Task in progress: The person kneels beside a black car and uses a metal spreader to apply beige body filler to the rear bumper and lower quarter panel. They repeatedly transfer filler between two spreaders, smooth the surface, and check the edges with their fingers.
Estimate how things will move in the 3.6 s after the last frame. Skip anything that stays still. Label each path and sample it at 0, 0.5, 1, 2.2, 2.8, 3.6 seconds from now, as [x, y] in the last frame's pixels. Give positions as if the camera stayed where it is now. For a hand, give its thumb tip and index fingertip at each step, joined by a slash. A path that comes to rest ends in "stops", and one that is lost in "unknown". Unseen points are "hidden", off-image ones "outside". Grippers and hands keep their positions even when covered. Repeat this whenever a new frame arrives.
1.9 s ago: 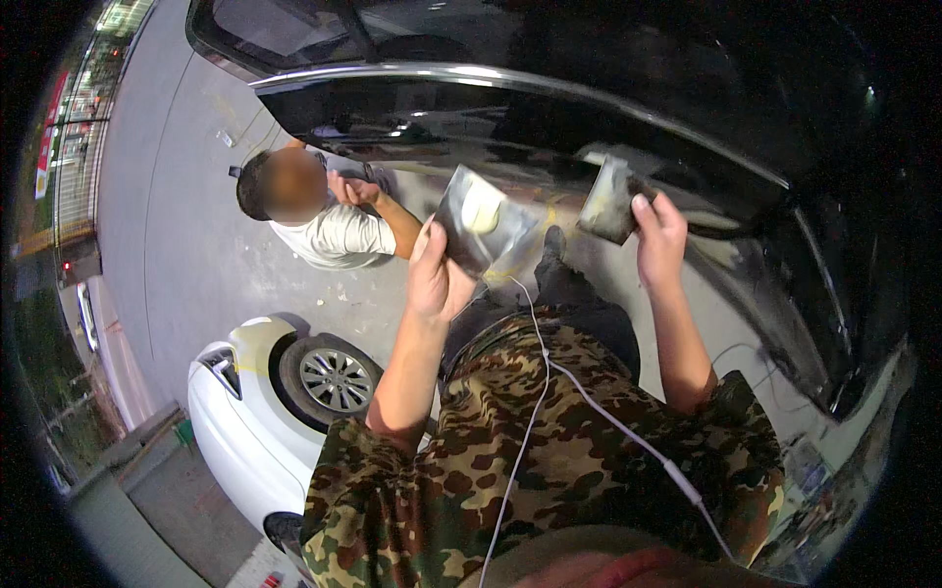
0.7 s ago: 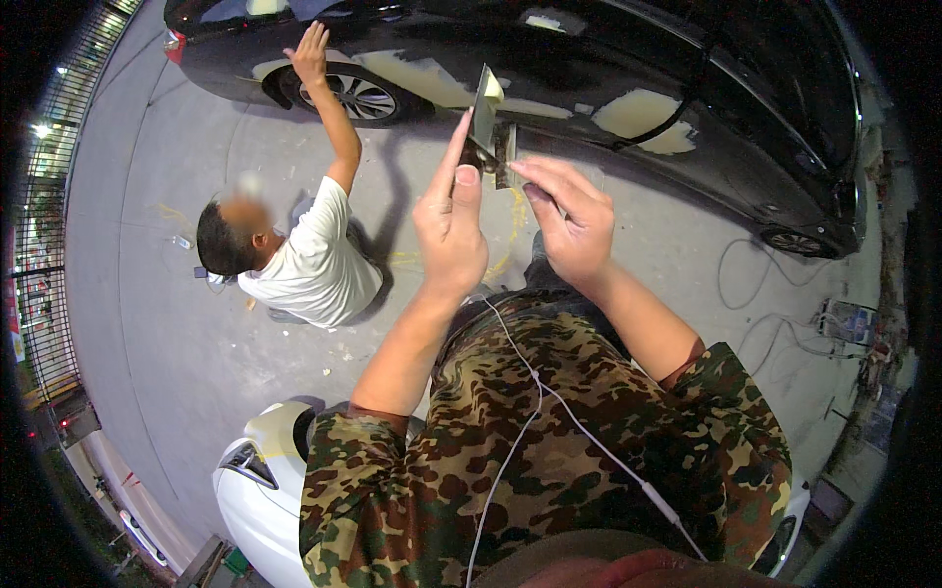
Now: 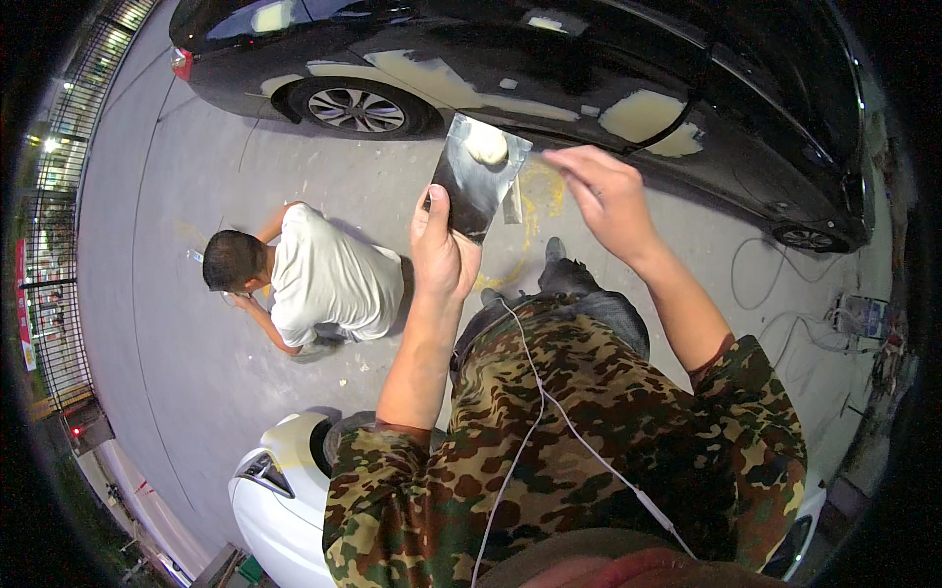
narrow metal filler spreader: [477, 176] [474, 167] [404, 132] [397, 126] [473, 178] [595, 194]
wide metal filler spreader: [536, 154] [494, 150] [529, 157] [500, 167] [517, 175] [590, 117]
left hand: [430, 188]/[453, 160] [444, 183]/[461, 163] [354, 178]/[374, 135] [357, 163]/[368, 134] [429, 196]/[446, 186] [568, 201]/[574, 196]
right hand: [565, 172]/[544, 148] [529, 178]/[506, 153] [550, 162]/[539, 138] [527, 168]/[515, 150] [556, 198]/[536, 178] [627, 122]/[615, 116]

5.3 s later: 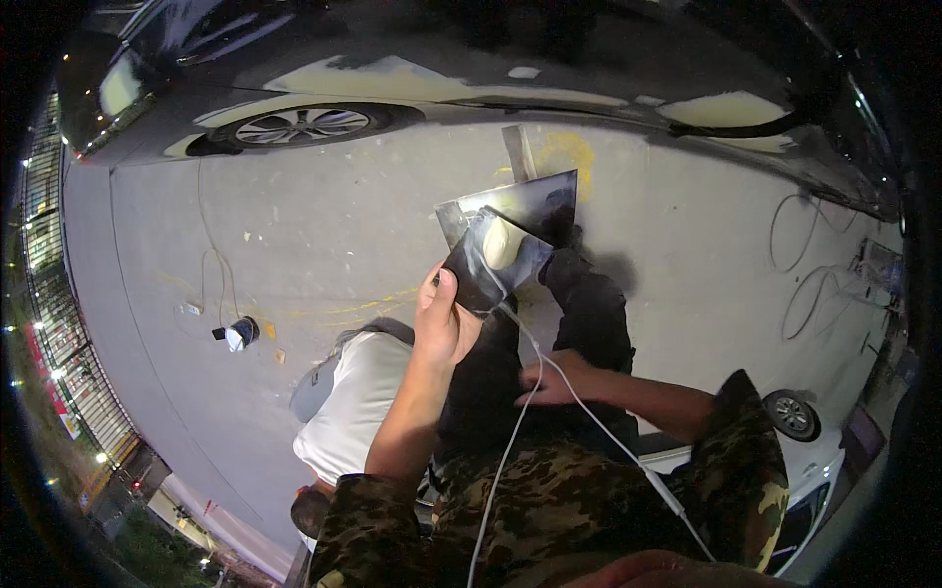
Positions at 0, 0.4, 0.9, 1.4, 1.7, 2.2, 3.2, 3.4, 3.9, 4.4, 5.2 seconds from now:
narrow metal filler spreader: [493, 260] [507, 242] [565, 162] [580, 176] [533, 141] [528, 133] [421, 167] [423, 171] [429, 174] [433, 180] [449, 169]
wide metal filler spreader: [523, 209] [534, 191] [597, 142] [611, 145] [635, 135] [552, 138] [512, 74] [512, 81] [502, 72] [514, 87] [535, 87]
left hand: [437, 273]/[470, 246] [459, 247]/[484, 215] [529, 160]/[556, 145] [551, 168]/[572, 161] [510, 145]/[528, 132] [512, 140]/[521, 123] [402, 189]/[408, 167] [402, 192]/[412, 172] [408, 194]/[418, 174] [411, 197]/[422, 178] [425, 181]/[437, 163]
right hand: [530, 412]/[547, 396] [514, 465]/[522, 455] [608, 182]/[604, 178] [630, 168]/[623, 161] [655, 150]/[654, 141] [562, 158]/[557, 146] [490, 88]/[481, 80] [493, 95]/[483, 87] [479, 89]/[472, 80] [497, 103]/[487, 95] [518, 100]/[509, 90]

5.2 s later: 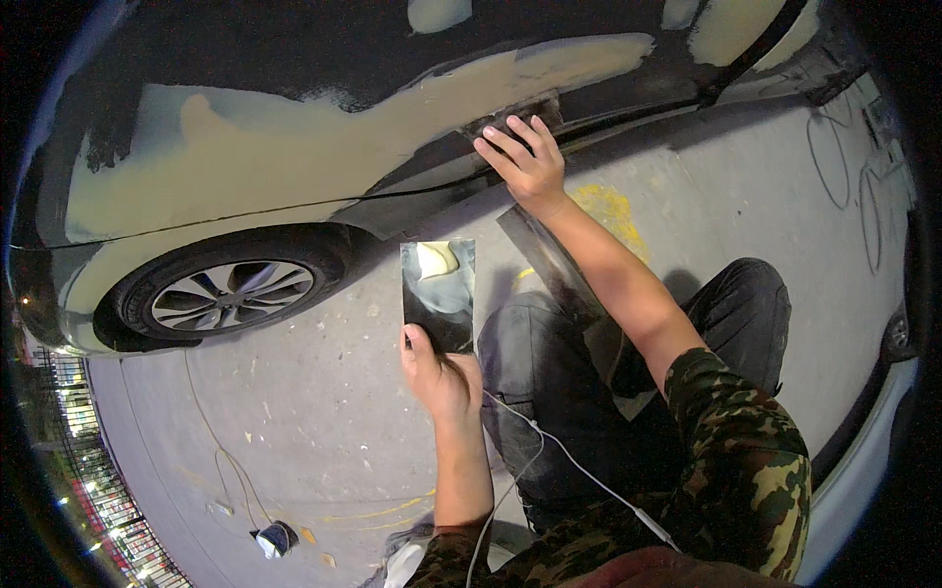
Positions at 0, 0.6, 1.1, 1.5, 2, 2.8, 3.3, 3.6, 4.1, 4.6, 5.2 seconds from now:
narrow metal filler spreader: [439, 295] [497, 190] [421, 240] [437, 300] [513, 221] [514, 193] [443, 187] [440, 255] [483, 235] [516, 181] [475, 217]
wide metal filler spreader: [514, 123] [524, 158] [576, 71] [528, 112] [592, 134] [558, 149] [594, 118] [590, 66] [597, 112] [562, 145] [645, 72]
left hand: [403, 328]/[418, 293] [474, 213]/[475, 180] [389, 275]/[394, 240] [412, 328]/[421, 302] [465, 237]/[484, 209] [484, 208]/[494, 186] [416, 222]/[419, 187] [413, 281]/[420, 256] [449, 257]/[461, 233] [491, 204]/[492, 176] [454, 234]/[455, 212]
right hand: [501, 155]/[480, 143] [560, 189]/[545, 167] [560, 105]/[548, 80] [513, 143]/[495, 132] [624, 146]/[612, 118] [600, 192]/[582, 164] [607, 159]/[591, 135] [564, 95]/[551, 77] [595, 139]/[591, 118] [595, 174]/[581, 145] [634, 99]/[627, 76]

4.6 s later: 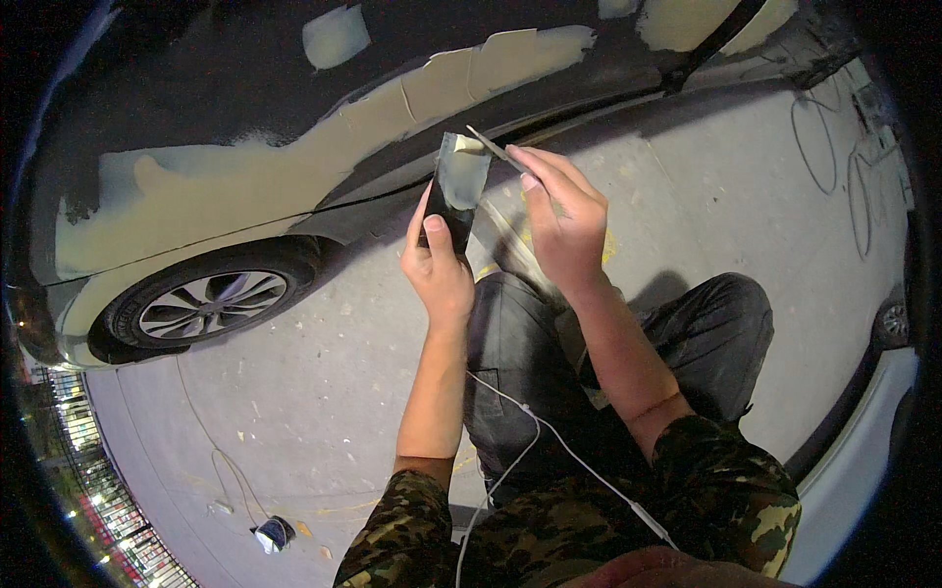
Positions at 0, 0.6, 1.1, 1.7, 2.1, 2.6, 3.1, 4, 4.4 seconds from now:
narrow metal filler spreader: [458, 188] [426, 222] [437, 245] [453, 240] [460, 231] [448, 246] [452, 240] [472, 225] [459, 239]
wide metal filler spreader: [497, 151] [590, 67] [563, 95] [578, 72] [608, 74] [576, 75] [580, 55] [544, 138] [509, 216]
left hand: [431, 213]/[437, 183] [404, 241]/[410, 217] [418, 261]/[422, 241] [429, 255]/[437, 238] [423, 248]/[438, 226] [411, 264]/[429, 243] [416, 259]/[431, 237] [419, 243]/[448, 209] [403, 256]/[432, 222]
right hand: [532, 177]/[517, 149] [580, 96]/[569, 74] [549, 122]/[535, 111] [556, 98]/[542, 83] [604, 103]/[603, 80] [561, 96]/[552, 77] [562, 77]/[551, 57] [584, 163]/[574, 120] [538, 242]/[509, 213]

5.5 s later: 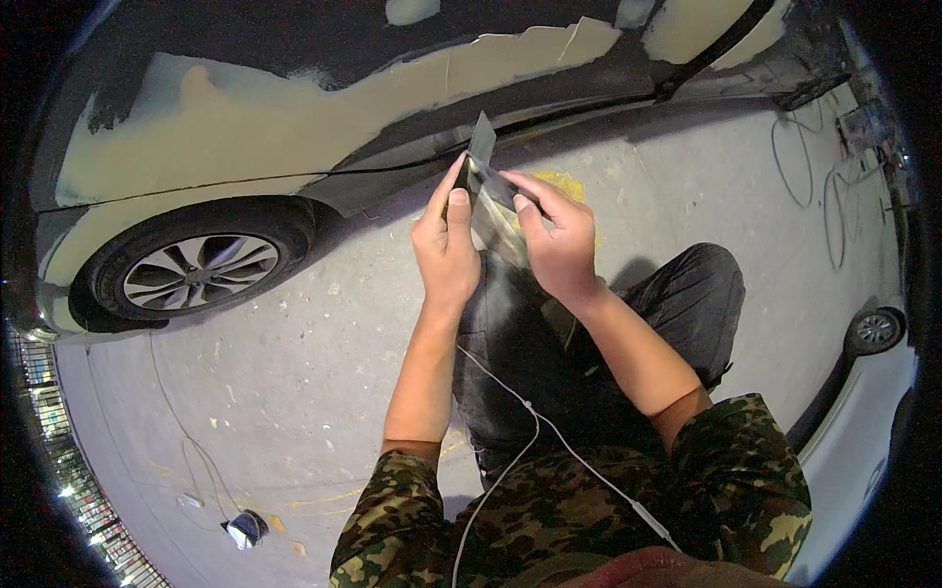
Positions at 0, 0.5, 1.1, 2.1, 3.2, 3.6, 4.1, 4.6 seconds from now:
narrow metal filler spreader: [478, 154] [363, 185] [390, 269] [351, 326] [408, 253] [441, 251] [450, 243] [481, 255]
wide metal filler spreader: [497, 185] [549, 139] [574, 40] [367, 113] [510, 175] [498, 173] [527, 227] [549, 170]
left hand: [459, 185]/[460, 157] [326, 227]/[336, 184] [364, 295]/[376, 265] [325, 363]/[335, 331] [363, 275]/[379, 237] [397, 268]/[417, 234] [402, 261]/[426, 232] [439, 268]/[459, 243]
right hand: [522, 202]/[508, 176] [562, 152]/[556, 128] [571, 65]/[581, 41] [353, 142]/[339, 114] [529, 179]/[516, 157] [537, 191]/[518, 153] [547, 224]/[534, 196] [592, 183]/[569, 161]

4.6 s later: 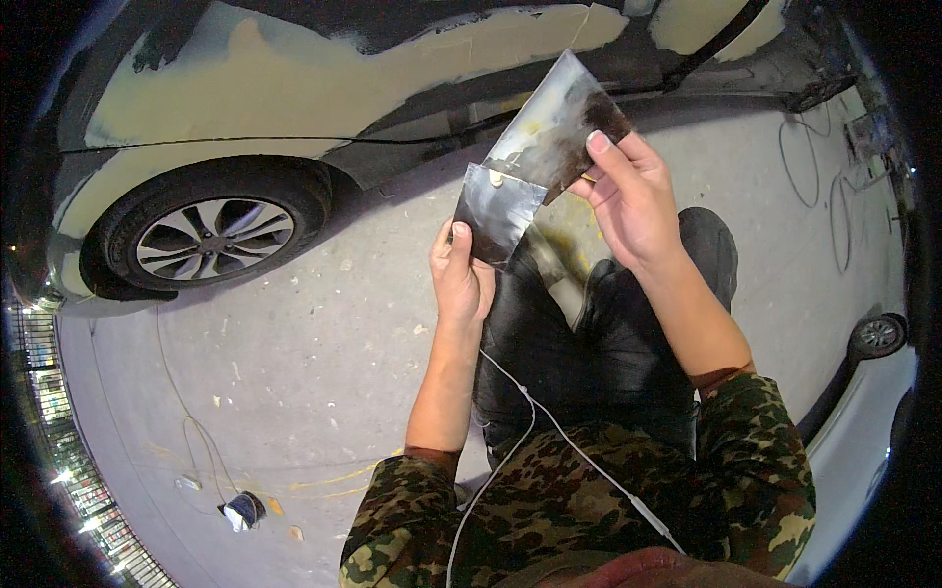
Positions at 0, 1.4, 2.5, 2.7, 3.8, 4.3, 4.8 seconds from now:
narrow metal filler spreader: [495, 215] [594, 250] [601, 137] [625, 144] [658, 164] stops
wide metal filler spreader: [558, 128] [660, 235] [721, 225] [740, 233] [672, 183] stops
long steel scraper blade: [553, 272] [553, 272] [553, 272] [553, 272] [553, 272] [529, 218] [520, 230]
left hand: [456, 224]/[474, 204] [598, 227]/[606, 220] [636, 150]/[626, 135] [657, 160]/[640, 153] [469, 233]/[459, 245] [474, 247]/[468, 256] [501, 253]/[476, 263]
right hand: [596, 138]/[575, 122] [670, 206]/[645, 200] [731, 220]/[719, 224] [749, 231]/[733, 223] [685, 180]/[675, 185] [671, 250]/[667, 255] [653, 319]/[647, 321]

